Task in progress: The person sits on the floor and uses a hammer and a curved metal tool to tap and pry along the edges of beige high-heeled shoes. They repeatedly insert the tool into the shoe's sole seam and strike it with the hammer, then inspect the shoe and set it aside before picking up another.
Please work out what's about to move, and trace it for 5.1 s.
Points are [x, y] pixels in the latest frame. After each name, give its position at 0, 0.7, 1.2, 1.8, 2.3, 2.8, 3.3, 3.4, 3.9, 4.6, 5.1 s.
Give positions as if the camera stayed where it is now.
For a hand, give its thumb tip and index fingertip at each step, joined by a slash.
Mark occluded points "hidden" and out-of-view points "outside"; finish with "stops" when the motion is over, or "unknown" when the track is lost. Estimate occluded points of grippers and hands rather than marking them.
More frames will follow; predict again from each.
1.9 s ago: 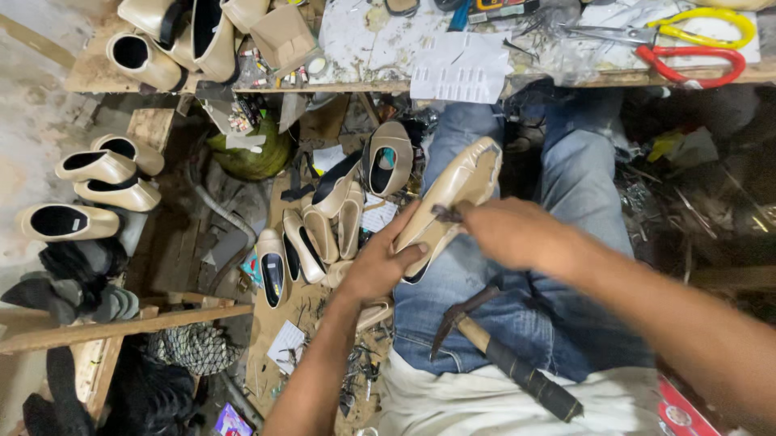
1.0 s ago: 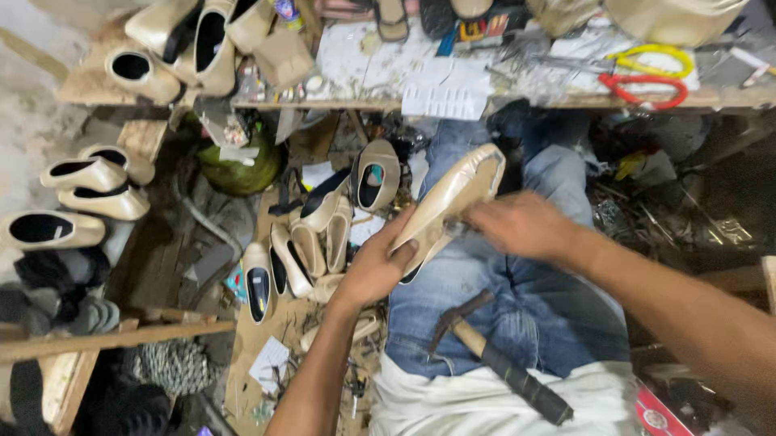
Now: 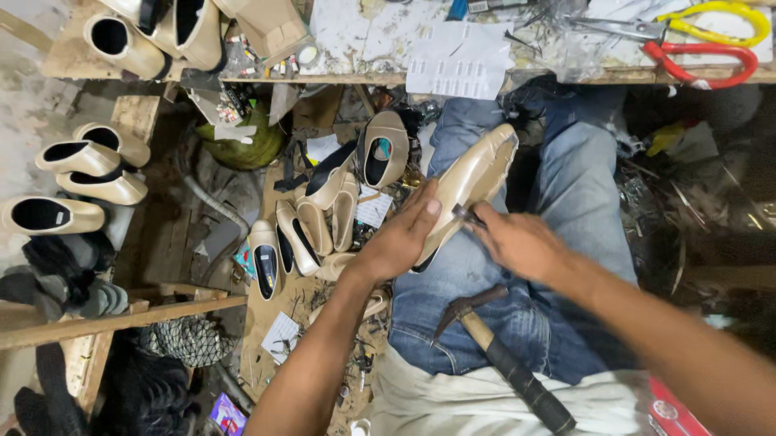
beige unfinished shoe: [467, 188] [478, 177] [473, 178] [469, 183] [449, 204] [480, 222] [548, 213] [552, 207] [549, 198] stops
hammer with black-wrapped handle: [500, 355] [500, 355] [500, 355] [500, 355] [500, 355] [500, 355] [500, 355] [500, 355] [489, 315] [612, 230] [630, 241]
dark metal pincers: [468, 217] [490, 201] [482, 197] [470, 202] [571, 120] [687, 24] stops
left hand: [437, 203]/[432, 178] [447, 214]/[447, 170] [440, 228]/[456, 175] [452, 188]/[446, 158] [446, 211]/[430, 166] [488, 226]/[490, 188] [516, 237]/[539, 172] [515, 230]/[535, 168] [517, 212]/[526, 178] [517, 212]/[530, 183] [513, 202]/[526, 181]
right hand: [473, 231]/[477, 216] [485, 219]/[488, 203] [501, 217]/[497, 196] [501, 215]/[495, 196] [639, 68]/[668, 52] [504, 210]/[476, 179] [575, 184]/[587, 137] [591, 207]/[607, 187] [496, 346]/[484, 303] [618, 243]/[615, 222] [626, 264]/[632, 237]

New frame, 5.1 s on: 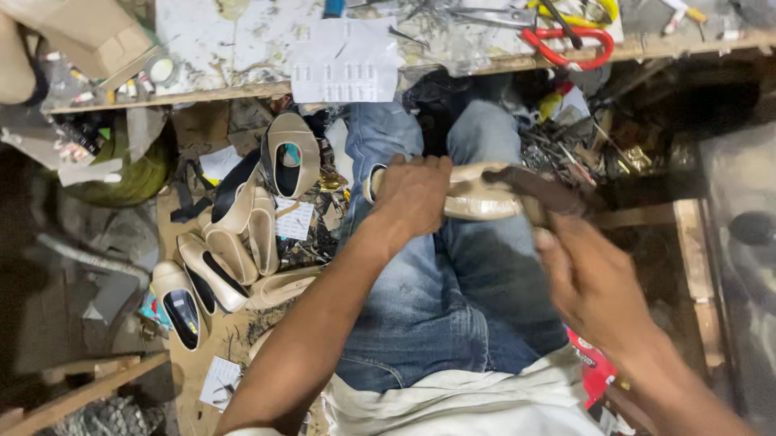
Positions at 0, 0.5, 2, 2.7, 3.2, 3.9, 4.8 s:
beige unfinished shoe: [463, 191] [463, 186] [462, 198] [456, 196] [458, 198] [457, 199] outside
hammer with black-wrapped handle: [542, 220] [518, 240] [538, 220] [564, 213] [497, 242] [436, 317] [436, 317]
left hand: [432, 197]/[440, 174] [436, 213]/[443, 172] [428, 210]/[437, 185] [419, 226]/[387, 162] [419, 234]/[390, 171] [347, 190]/[382, 172] [409, 165]/[423, 159]
right hand: [543, 245]/[543, 218] [533, 254]/[531, 223] [534, 231]/[521, 236] [561, 224]/[542, 229] [494, 262]/[500, 249] [536, 215]/[544, 180] outside

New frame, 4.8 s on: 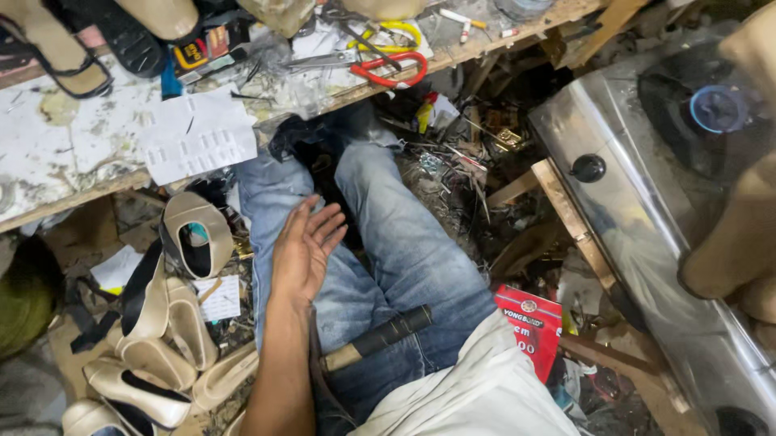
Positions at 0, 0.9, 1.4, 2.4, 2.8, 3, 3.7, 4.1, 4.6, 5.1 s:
beige unfinished shoe: [754, 58] [584, 185] [347, 222] [333, 233] [326, 230] [331, 232] [345, 232] [337, 230] stops
left hand: [303, 208]/[317, 198] [404, 241]/[365, 172] [324, 258]/[286, 205] [275, 245]/[280, 234] [264, 255]/[269, 232] [275, 254]/[272, 232] [280, 252]/[277, 232] [278, 250]/[277, 230] [284, 243]/[275, 223] [290, 249]/[275, 230]
right hand: [775, 161]/[756, 139] [632, 184]/[607, 147] [361, 217]/[357, 198] [317, 263]/[304, 211] [308, 253]/[303, 211] [307, 247]/[314, 219] [290, 248]/[290, 224] [330, 229]/[330, 206] [327, 219]/[330, 205] [325, 218]/[328, 205]

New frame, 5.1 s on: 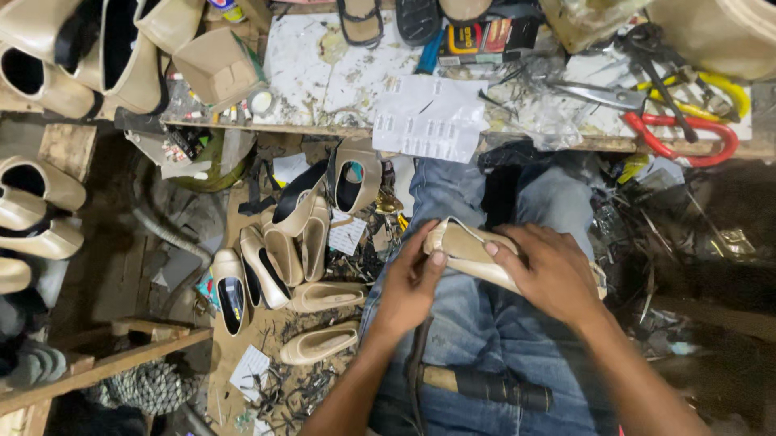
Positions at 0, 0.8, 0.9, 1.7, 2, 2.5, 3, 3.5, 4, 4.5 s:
beige unfinished shoe: [491, 258] [492, 255] [493, 255] [495, 252] [499, 253] [517, 265] [516, 263] [503, 256] [490, 248] [539, 259]
hammer with black-wrapped handle: [470, 384] [470, 384] [470, 384] [470, 384] [470, 384] [470, 384] [516, 351] [545, 281] [490, 267] [491, 273]
left hand: [442, 255]/[436, 226] [457, 248]/[442, 216] [459, 250]/[443, 215] [489, 261]/[436, 209] [452, 255]/[446, 212] [467, 260]/[449, 220] [473, 272]/[454, 212] [477, 275]/[456, 218] [482, 277]/[454, 215] [483, 281]/[462, 228]
right hand: [493, 247]/[498, 231] [491, 248]/[500, 232] [489, 250]/[499, 232] [492, 244]/[497, 228] [491, 263]/[491, 226] [465, 361]/[465, 328] [499, 369]/[490, 341] [504, 280]/[502, 242] [494, 284]/[493, 259] [498, 262]/[497, 230]

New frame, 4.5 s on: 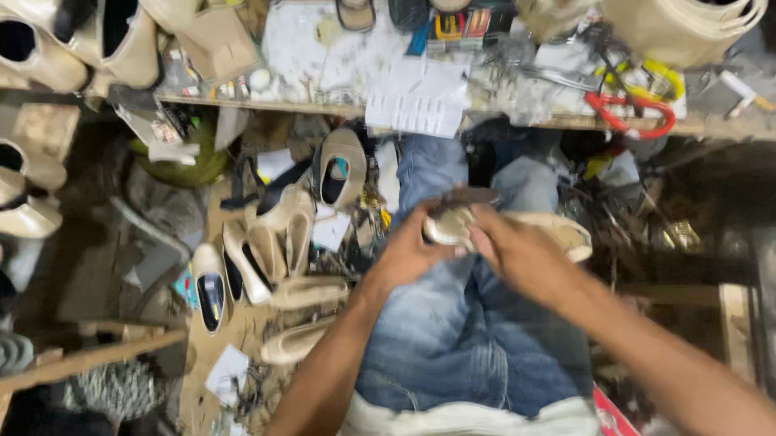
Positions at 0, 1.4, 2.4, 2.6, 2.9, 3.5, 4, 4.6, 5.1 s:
beige unfinished shoe: [515, 233] [438, 223] [427, 365] [450, 362] [458, 360] [457, 356] [455, 365] [454, 367] [453, 372]
hammer with black-wrapped handle: [475, 228] [516, 358] stops
left hand: [465, 253]/[446, 207] [346, 149]/[367, 135] [373, 218]/[429, 262] [425, 214]/[467, 266] [452, 214]/[478, 258] [435, 214]/[474, 219] [436, 216]/[465, 226] [437, 212]/[466, 219] [436, 220]/[464, 229]
right hand: [480, 226]/[479, 200] [462, 313]/[489, 249] [475, 359]/[463, 314] [486, 314]/[486, 264] [517, 306]/[480, 269] [505, 284]/[466, 218] [491, 286]/[463, 264] [490, 295]/[459, 267] [493, 306]/[463, 267]

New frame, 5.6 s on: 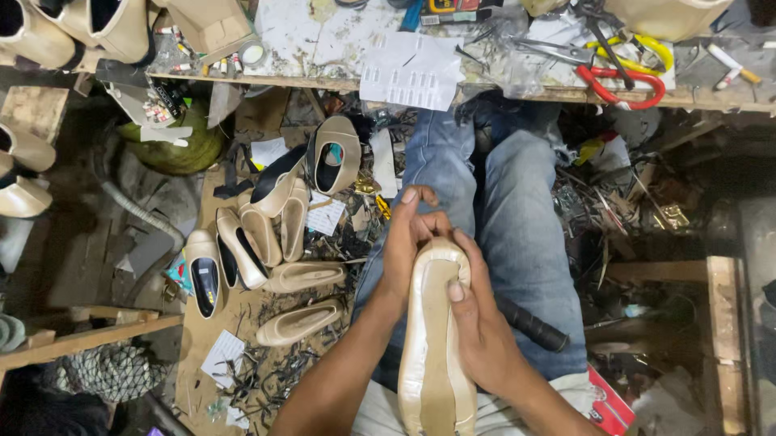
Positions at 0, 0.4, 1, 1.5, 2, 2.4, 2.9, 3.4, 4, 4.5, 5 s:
beige unfinished shoe: [436, 339] [414, 301] [510, 209] [508, 204] [497, 205] [493, 206] [503, 204] [502, 210] [513, 209] [500, 208] [506, 199]
hammer with black-wrapped handle: [521, 320] [521, 320] [521, 320] [516, 268] [510, 199] [523, 178] [496, 199] [521, 245] [759, 290] [558, 242] [464, 367]
left hand: [409, 194]/[435, 200] [358, 158]/[386, 165] [474, 234]/[457, 189] [477, 227]/[460, 179] [466, 226]/[445, 182] [469, 229]/[449, 183] [465, 230]/[443, 184] [456, 233]/[437, 183] [508, 250]/[499, 180] [497, 244]/[496, 181] [508, 237]/[508, 168]
right hand: [459, 285]/[460, 240] [407, 394]/[450, 277] [513, 262]/[518, 224] [516, 287]/[513, 271] [520, 219]/[508, 215] [531, 185]/[510, 175] [494, 213]/[495, 207] [510, 247]/[511, 249] [764, 259]/[690, 243] [550, 258]/[542, 256] [488, 308]/[475, 294]

